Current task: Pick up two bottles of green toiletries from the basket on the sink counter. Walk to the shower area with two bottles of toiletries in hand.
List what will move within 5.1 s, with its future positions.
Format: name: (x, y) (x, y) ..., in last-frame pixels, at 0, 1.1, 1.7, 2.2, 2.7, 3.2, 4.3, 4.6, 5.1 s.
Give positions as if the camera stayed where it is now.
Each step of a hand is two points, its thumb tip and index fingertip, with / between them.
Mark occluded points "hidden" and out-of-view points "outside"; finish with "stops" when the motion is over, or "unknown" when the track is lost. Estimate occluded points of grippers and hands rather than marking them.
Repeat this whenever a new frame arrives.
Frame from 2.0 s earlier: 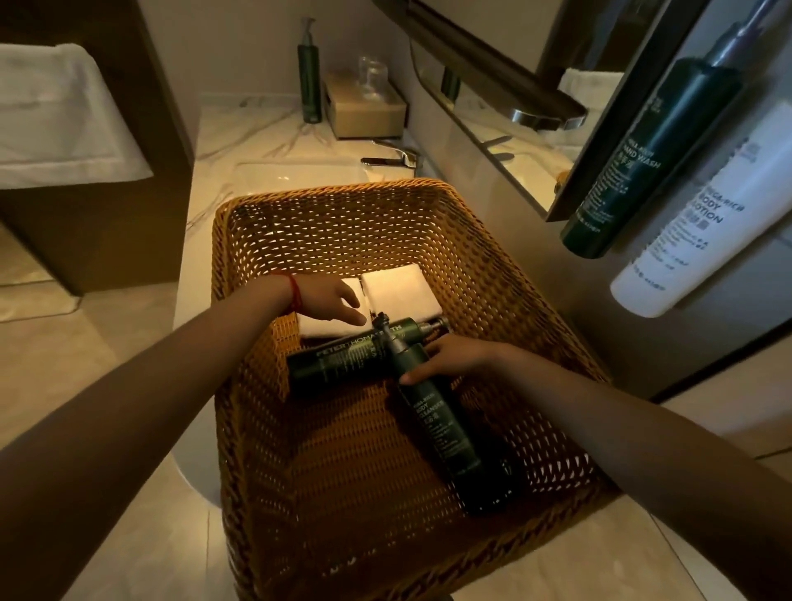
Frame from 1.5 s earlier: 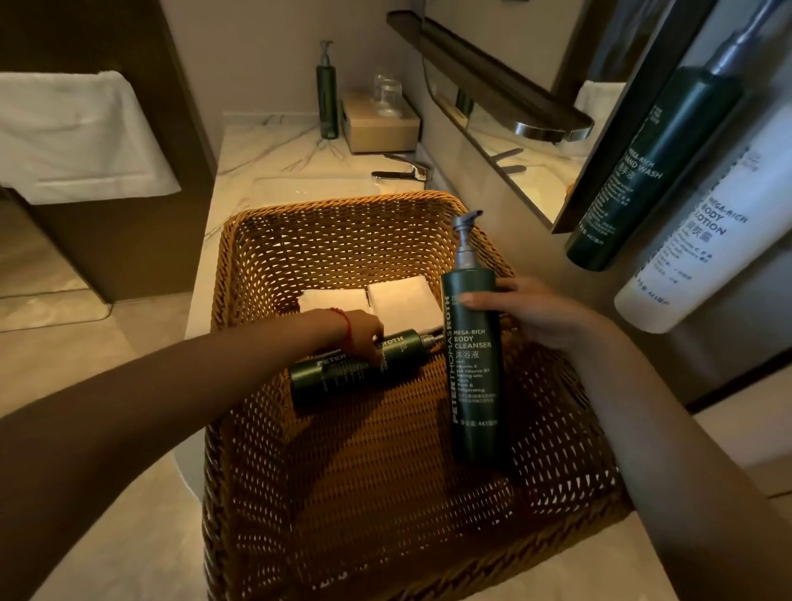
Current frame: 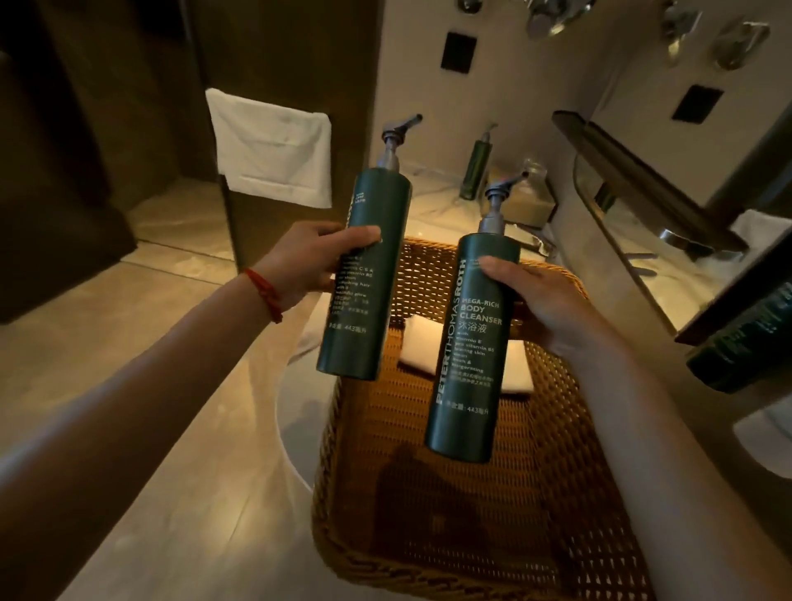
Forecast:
green body cleanser pump bottle: (474, 341) outside (28, 120) (49, 75) (104, 56) (138, 43) (159, 16) (142, 13) outside
green shampoo pump bottle: (366, 270) outside outside (17, 90) (85, 67) (124, 50) (142, 35) (122, 34) (68, 1)
left hand: (377, 236)/(375, 242) outside outside (2, 59)/(19, 76) (77, 42)/(89, 59) (118, 30)/(126, 45) (136, 16)/(142, 28) (116, 13)/(119, 23) outside
right hand: (480, 273)/(470, 276) outside (26, 93)/(42, 116) (58, 61)/(65, 75) (111, 45)/(116, 55) (149, 36)/(151, 42) (158, 9)/(160, 16) (133, 2)/(135, 10) outside

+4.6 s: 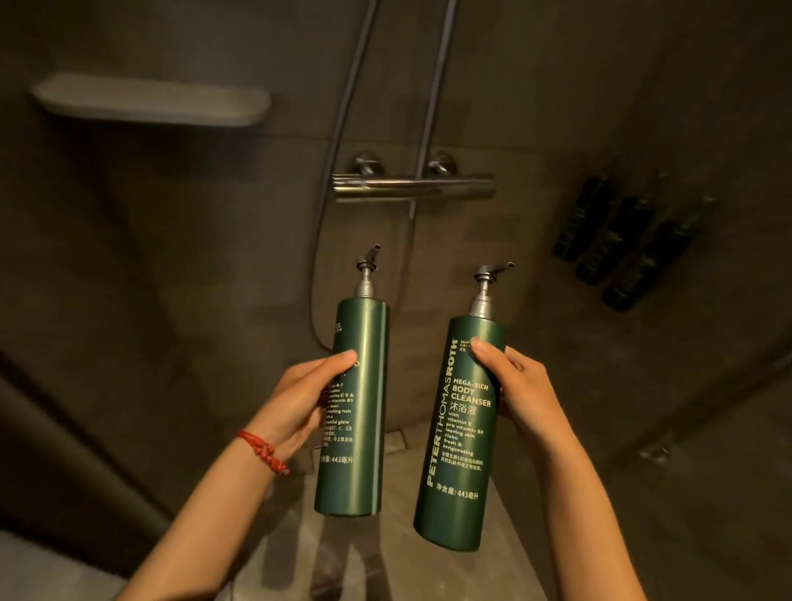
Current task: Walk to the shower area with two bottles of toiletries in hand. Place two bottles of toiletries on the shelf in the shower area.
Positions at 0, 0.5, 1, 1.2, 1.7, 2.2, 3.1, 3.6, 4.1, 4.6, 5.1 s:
green body cleanser pump bottle: (462, 426) (310, 305) (276, 95) (262, 28) outside outside (214, 5) (216, 7) outside stops
green shampoo pump bottle: (355, 401) (187, 292) (158, 91) (149, 27) outside outside outside outside outside outside outside
left hand: (358, 363)/(369, 370) (183, 248)/(199, 261) (140, 38)/(158, 53) outside outside outside (135, 29)/outside (123, 28)/outside (111, 30)/outside stops
right hand: (470, 347)/(460, 361) (297, 222)/(298, 235) outside outside outside outside (211, 49)/(226, 18) (212, 56)/(226, 21) (202, 50)/(213, 18) stops

